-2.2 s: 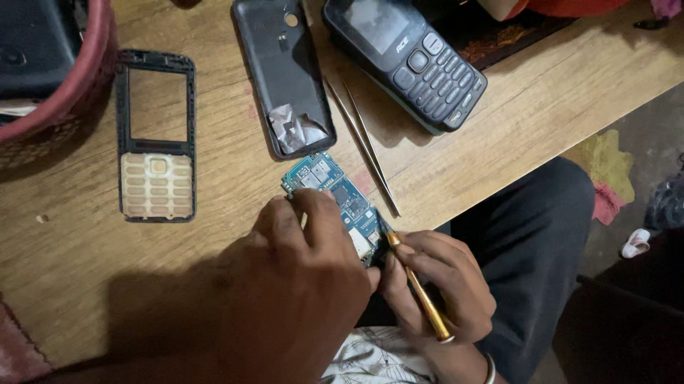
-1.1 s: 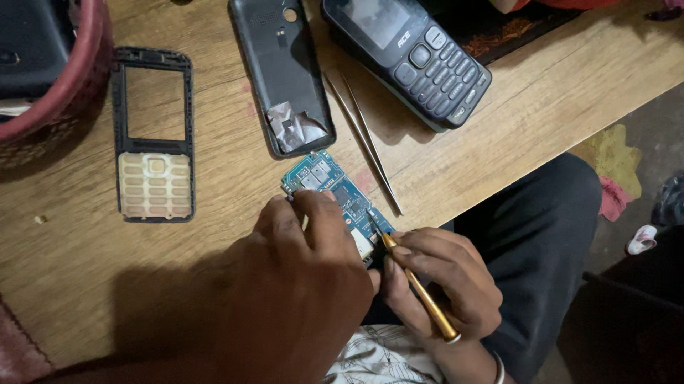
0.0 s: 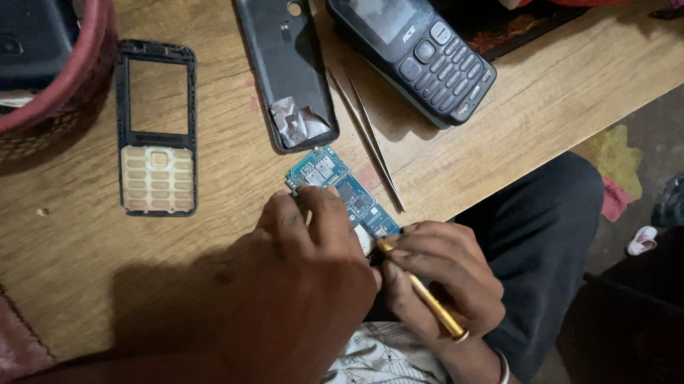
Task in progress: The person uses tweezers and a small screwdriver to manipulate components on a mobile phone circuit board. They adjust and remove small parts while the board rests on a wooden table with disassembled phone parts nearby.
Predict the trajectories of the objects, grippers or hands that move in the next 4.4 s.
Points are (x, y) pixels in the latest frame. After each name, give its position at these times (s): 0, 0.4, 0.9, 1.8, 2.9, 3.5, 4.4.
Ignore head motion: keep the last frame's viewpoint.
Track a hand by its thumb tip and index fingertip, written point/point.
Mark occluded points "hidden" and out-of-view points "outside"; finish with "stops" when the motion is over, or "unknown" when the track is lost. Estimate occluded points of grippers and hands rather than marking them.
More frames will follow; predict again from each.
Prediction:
left hand: (308, 250)/(295, 236) (304, 243)/(296, 234) (307, 249)/(300, 237) (305, 237)/(292, 228) (306, 236)/(301, 218) (309, 248)/(302, 233) (321, 265)/(302, 240)

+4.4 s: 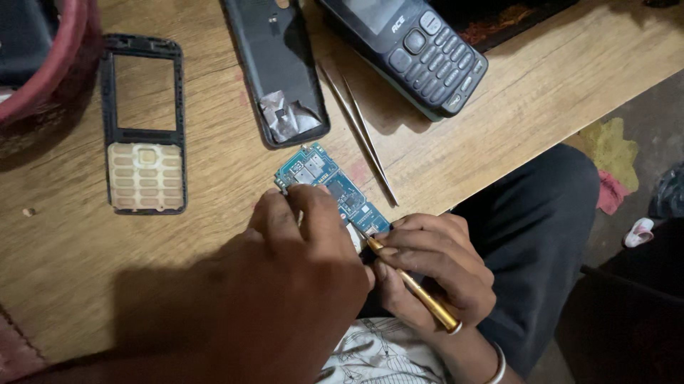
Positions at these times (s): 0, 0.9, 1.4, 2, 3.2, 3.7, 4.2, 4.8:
small gold screwdriver: (407, 279) (412, 278) (413, 280) (420, 267) (412, 281) stops
left hand: (316, 263)/(296, 238) (361, 283)/(292, 225) (369, 281)/(297, 220) (367, 281)/(303, 214) (333, 253)/(302, 213) (360, 265)/(304, 209) (363, 274)/(305, 212) (351, 267)/(299, 214)

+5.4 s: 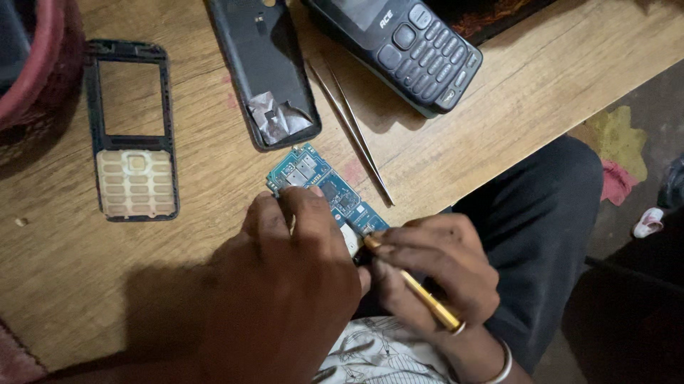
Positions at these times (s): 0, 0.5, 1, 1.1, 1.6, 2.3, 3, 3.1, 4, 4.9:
blue phone circuit board: (332, 197) (333, 199) (333, 199) (333, 199) (333, 199) (334, 198) (333, 198) (334, 198) (335, 198) (344, 209)
small gold screwdriver: (407, 278) (418, 269) (426, 265) (425, 264) (425, 264) (423, 258) (424, 258) (423, 257) (427, 254) (484, 215)
left hand: (342, 258)/(299, 215) (364, 278)/(302, 211) (361, 289)/(294, 217) (361, 288)/(294, 217) (363, 284)/(300, 212) (363, 288)/(294, 218) (362, 285)/(299, 213) (363, 288)/(298, 211) (365, 285)/(299, 215) (290, 238)/(293, 204)
right hand: (378, 262)/(388, 249) (385, 254)/(396, 240) (394, 246)/(404, 237) (393, 248)/(404, 236) (393, 245)/(402, 233) (396, 240)/(404, 226) (394, 242)/(405, 228) (395, 245)/(406, 231) (397, 240)/(407, 229) (479, 236)/(496, 206)

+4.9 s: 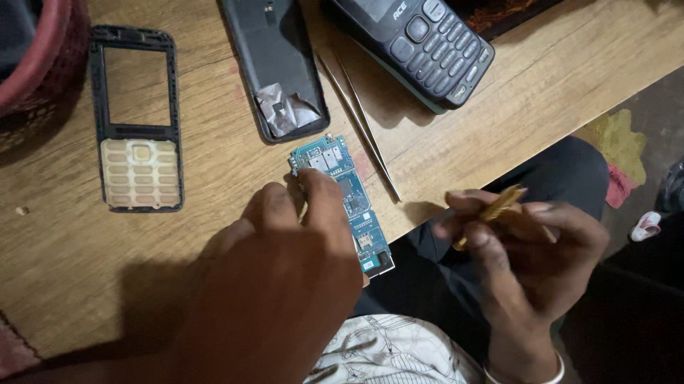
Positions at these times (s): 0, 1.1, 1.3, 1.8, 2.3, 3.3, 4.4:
small gold screwdriver: (494, 212) (430, 215) (425, 213) (413, 220) stops
left hand: (293, 234)/(297, 199) (303, 248)/(288, 214) (307, 246)/(290, 209) (306, 239)/(296, 210) (302, 251)/(293, 207) (307, 249)/(305, 208) (320, 252)/(302, 207)
right hand: (488, 234)/(507, 204) (388, 223)/(408, 204) (388, 219)/(408, 202) (384, 222)/(406, 204) (388, 227)/(405, 206) stops

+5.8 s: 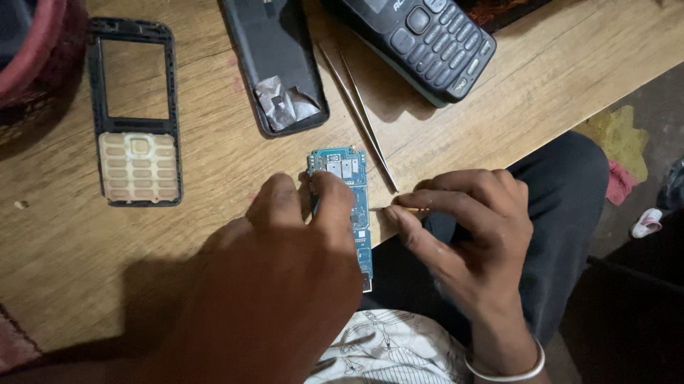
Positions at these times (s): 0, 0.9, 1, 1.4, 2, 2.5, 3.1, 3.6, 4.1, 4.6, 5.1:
small gold screwdriver: (417, 210) (417, 208) (417, 205) (416, 202) (416, 194) (414, 198) (416, 191) (414, 206) (415, 192) (413, 210) (411, 211)
left hand: (318, 249)/(303, 217) (301, 245)/(313, 214) (298, 243)/(310, 215) (301, 241)/(314, 206) (311, 249)/(322, 209) (302, 234)/(323, 207) (304, 246)/(310, 214) (315, 251)/(322, 209) (308, 254)/(312, 205) (303, 255)/(315, 211) (310, 255)/(317, 213)
right hand: (393, 219)/(410, 198) (386, 214)/(403, 193) (383, 211)/(402, 190) (386, 213)/(402, 190) (384, 204)/(402, 183) (385, 205)/(404, 184) (390, 201)/(407, 180) (388, 215)/(402, 193) (389, 202)/(407, 183) (391, 217)/(405, 196) (391, 223)/(405, 200)

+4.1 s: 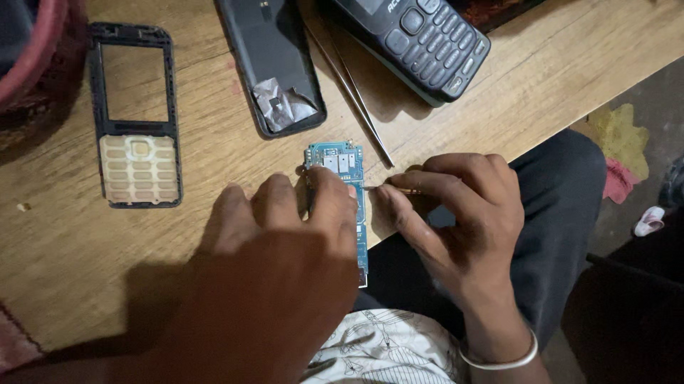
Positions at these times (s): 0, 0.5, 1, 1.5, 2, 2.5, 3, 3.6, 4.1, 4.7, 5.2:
blue phone circuit board: (354, 208) (356, 209) (356, 210) (356, 209) (354, 211) (350, 198) (362, 210) (374, 209) stops
small gold screwdriver: (411, 191) (410, 209) (408, 210) (409, 210) (413, 199) (415, 202) (416, 210) (407, 222) (406, 220) hidden hidden
left hand: (307, 254)/(310, 206) (302, 255)/(313, 212) (309, 255)/(315, 213) (310, 259)/(315, 216) (297, 251)/(316, 204) (345, 262)/(338, 194) (310, 255)/(317, 191) (325, 224)/(334, 189) (329, 212)/(338, 184) (328, 215)/(340, 180) (329, 215)/(334, 190)
right hand: (387, 201)/(404, 182) (388, 216)/(401, 195) (389, 223)/(402, 199) (388, 219)/(402, 197) (392, 208)/(407, 186) (395, 212)/(412, 191) (396, 221)/(416, 197) (396, 241)/(413, 223) (394, 238)/(409, 218) stops

